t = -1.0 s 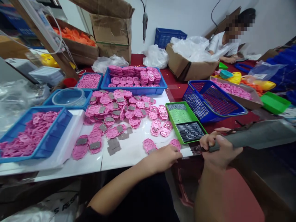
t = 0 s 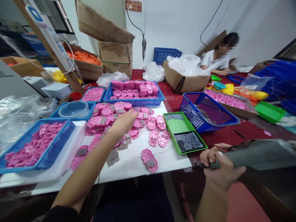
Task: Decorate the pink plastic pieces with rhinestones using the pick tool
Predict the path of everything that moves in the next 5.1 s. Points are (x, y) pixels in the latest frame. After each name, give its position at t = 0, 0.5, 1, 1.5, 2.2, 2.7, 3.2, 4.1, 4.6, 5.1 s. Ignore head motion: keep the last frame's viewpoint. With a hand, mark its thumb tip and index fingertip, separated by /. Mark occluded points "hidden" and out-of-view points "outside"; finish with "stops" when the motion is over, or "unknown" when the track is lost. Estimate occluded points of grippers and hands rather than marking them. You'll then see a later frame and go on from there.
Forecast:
gray electric screwdriver tool: (240, 153) (240, 157) (222, 150) (243, 139) (229, 134) (229, 133) (220, 129) (216, 154) (213, 155) (209, 149)
pink plastic piece with gray insert: (149, 160) (149, 160) (150, 160) (157, 162) (169, 158) stops
left hand: (132, 119)/(138, 118) (122, 154)/(126, 148) (149, 166)/(150, 160) (158, 170)/(161, 167) (168, 167)/(173, 163) (174, 167)/(176, 165) (174, 167)/(176, 164) (173, 168)/(174, 168) stops

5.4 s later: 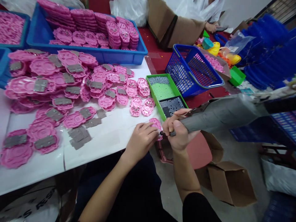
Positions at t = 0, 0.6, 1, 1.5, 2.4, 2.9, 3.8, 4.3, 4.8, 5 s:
gray electric screwdriver tool: (213, 118) (213, 119) (211, 117) (221, 119) (216, 118) (212, 119) (206, 117) (237, 123) (246, 131) (246, 133)
left hand: (159, 135)/(160, 135) (161, 136)/(159, 134) (162, 135)/(159, 134) (162, 134)/(160, 133) (162, 135)/(159, 134) (161, 135)/(158, 136) (160, 140)/(160, 135) (163, 138)/(163, 133) (164, 141)/(162, 139) (165, 141)/(162, 140)
right hand: (174, 118)/(177, 115) (176, 118)/(180, 116) (177, 118)/(180, 114) (186, 119)/(189, 115) (183, 117)/(185, 115) (172, 118)/(173, 118) (169, 120)/(173, 116) (192, 122)/(194, 116) (195, 128)/(199, 120) (199, 130)/(201, 121)

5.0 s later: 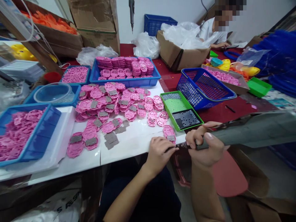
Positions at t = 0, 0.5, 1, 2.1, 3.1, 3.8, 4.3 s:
gray electric screwdriver tool: (243, 134) (240, 136) (253, 137) (211, 121) (197, 119) (233, 102) (224, 99)
left hand: (179, 148)/(176, 148) (179, 148)/(179, 149) (180, 149)/(179, 149) (172, 144)/(171, 133) (173, 143)/(171, 135) (174, 147)/(173, 142) (167, 144)/(172, 143)
right hand: (205, 134)/(206, 126) (209, 135)/(210, 127) (211, 135)/(212, 129) (185, 122)/(188, 119) (173, 126)/(176, 122) (205, 104)/(209, 102) (199, 103)/(201, 102)

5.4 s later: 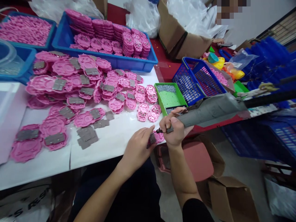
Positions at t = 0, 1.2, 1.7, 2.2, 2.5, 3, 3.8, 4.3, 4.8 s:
gray electric screwdriver tool: (203, 113) (219, 116) (245, 101) (231, 103) (229, 102) (241, 123) (217, 118) (210, 119) (208, 119)
left hand: (155, 141)/(157, 127) (159, 145)/(158, 124) (161, 144)/(156, 138) (159, 142)/(157, 140) (158, 140)/(154, 138) (159, 140)/(158, 136) (159, 141)/(157, 132) (158, 140)/(158, 137) (158, 139)/(158, 138)
right hand: (171, 116)/(174, 112) (183, 120)/(182, 117) (213, 101)/(216, 102) (204, 103)/(205, 102) (201, 103)/(204, 102) (192, 122)/(195, 116) (184, 116)/(186, 115) (181, 118)/(185, 115) (178, 119)/(180, 117)

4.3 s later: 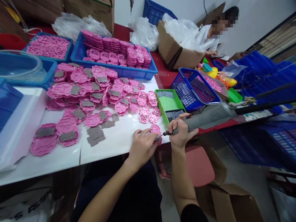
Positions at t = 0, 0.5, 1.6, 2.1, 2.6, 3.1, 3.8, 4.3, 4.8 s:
gray electric screwdriver tool: (202, 119) (200, 119) (191, 116) (190, 115) (188, 113) (191, 114) (209, 115) (243, 132) (247, 141)
pink plastic piece with gray insert: (156, 134) (156, 134) (156, 135) (157, 137) (158, 139) (154, 140) (155, 140) (154, 143) hidden
left hand: (159, 141)/(159, 137) (158, 140)/(158, 139) (159, 138)/(162, 131) (158, 139)/(160, 130) (159, 140)/(159, 134) (156, 145)/(162, 136) (158, 146)/(161, 139) (157, 148)/(158, 145) (121, 87)/(126, 86)
right hand: (178, 118)/(182, 117) (175, 120)/(178, 119) (170, 121)/(172, 116) (172, 118)/(176, 117) (171, 116)/(177, 113) (172, 116)/(176, 112) (185, 118)/(184, 113) (215, 130)/(217, 125) (217, 139)/(214, 133)

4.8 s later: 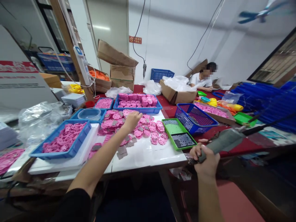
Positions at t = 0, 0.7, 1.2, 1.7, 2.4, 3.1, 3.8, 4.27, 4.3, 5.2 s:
gray electric screwdriver tool: (220, 144) (222, 148) (214, 148) (207, 148) (212, 131) (209, 130) (201, 140) (200, 141) (200, 141) (198, 138)
pink plastic piece with rhinestones: (154, 138) (155, 137) (152, 144) (153, 149) stops
small gray plate: hidden hidden hidden (124, 150) (140, 157) (141, 162) (143, 161) (144, 162) (144, 162) (149, 156)
left hand: (138, 119)/(141, 118) (156, 150)/(156, 145) (153, 157)/(155, 152) (124, 154)/(123, 147) (140, 161)/(142, 151) (142, 165)/(143, 156) (145, 162)/(145, 157) (143, 164)/(147, 159) (143, 164)/(147, 160) (147, 162)/(152, 156)

